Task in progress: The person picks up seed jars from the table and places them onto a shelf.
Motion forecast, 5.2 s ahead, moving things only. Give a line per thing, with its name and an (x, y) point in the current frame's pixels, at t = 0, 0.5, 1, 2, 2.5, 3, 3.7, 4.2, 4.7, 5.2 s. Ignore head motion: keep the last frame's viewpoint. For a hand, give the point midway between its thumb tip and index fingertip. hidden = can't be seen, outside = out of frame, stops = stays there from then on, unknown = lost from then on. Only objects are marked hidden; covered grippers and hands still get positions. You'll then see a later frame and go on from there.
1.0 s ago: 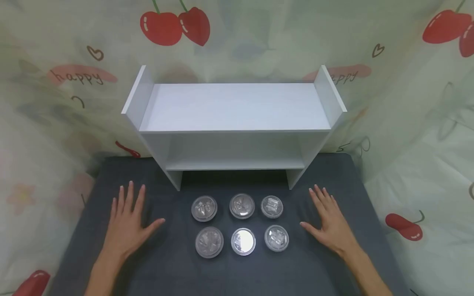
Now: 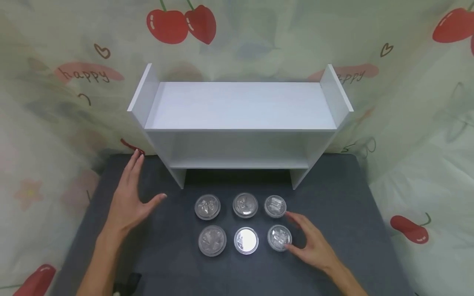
clear seed jar with red label: (279, 238) (279, 238) (280, 238) (279, 238) (279, 237) (279, 235) (279, 223) (273, 209) (269, 199) (266, 188)
left hand: (158, 176) (150, 163) (146, 148) (145, 123) (149, 114) (148, 105) (145, 97) (145, 93) stops
right hand: (283, 227) (280, 229) (276, 230) (274, 232) (276, 234) (275, 232) (275, 220) (269, 206) (264, 196) (262, 185)

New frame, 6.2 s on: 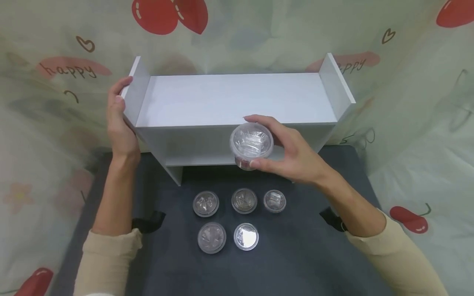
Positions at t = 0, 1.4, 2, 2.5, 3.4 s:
clear seed jar with red label: (251, 146) (221, 93) (194, 88) (178, 85) (163, 90)
right hand: (249, 142) (219, 90) (193, 84) (178, 80) (163, 87)

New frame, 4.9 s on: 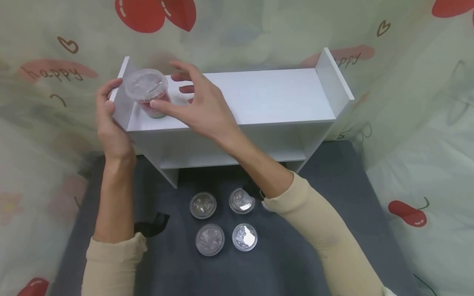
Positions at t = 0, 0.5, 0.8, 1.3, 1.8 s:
right hand: (166, 87) (191, 101) (205, 114) (240, 132) (257, 146)

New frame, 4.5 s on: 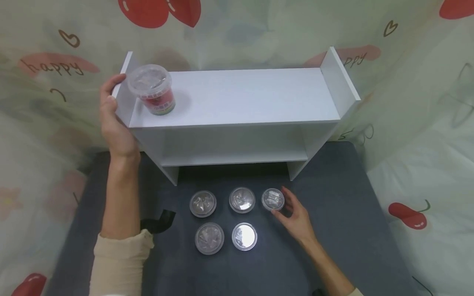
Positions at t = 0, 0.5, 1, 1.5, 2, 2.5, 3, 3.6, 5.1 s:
clear seed jar with red label: (273, 200) (272, 199) (272, 198) (273, 197) (274, 194) (276, 191) (273, 184) (273, 170) (259, 104)
right hand: (277, 198) (274, 198) (271, 194) (271, 194) (273, 191) (275, 188) (274, 181) (275, 168) (263, 101)

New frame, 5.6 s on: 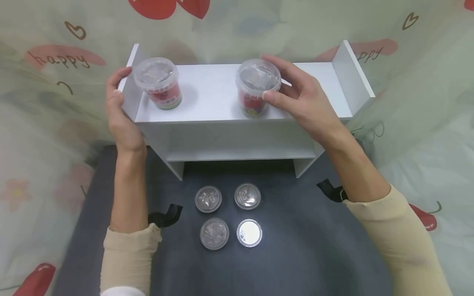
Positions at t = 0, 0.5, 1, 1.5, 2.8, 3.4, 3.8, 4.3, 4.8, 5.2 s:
clear seed jar with red label: (257, 86) (243, 78) (238, 79) stops
right hand: (263, 79) (251, 72) (246, 71) (246, 71) (277, 86) (285, 120) (284, 147) (277, 169) (269, 192) (267, 201)

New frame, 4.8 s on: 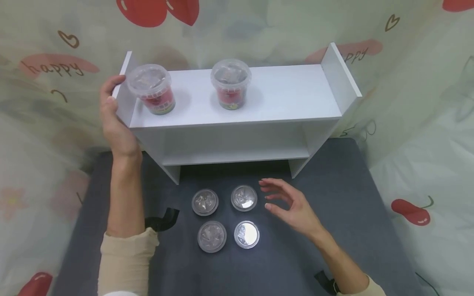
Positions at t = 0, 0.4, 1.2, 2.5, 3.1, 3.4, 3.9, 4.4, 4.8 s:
clear seed jar with shiny foil top: (247, 234) (247, 234) (247, 234) (245, 234) (246, 233) (247, 228) (250, 220) (255, 210) (257, 204)
right hand: (264, 192) (262, 200) (255, 219) (247, 231) (246, 229) (248, 224) (251, 216) (258, 206) (260, 201)

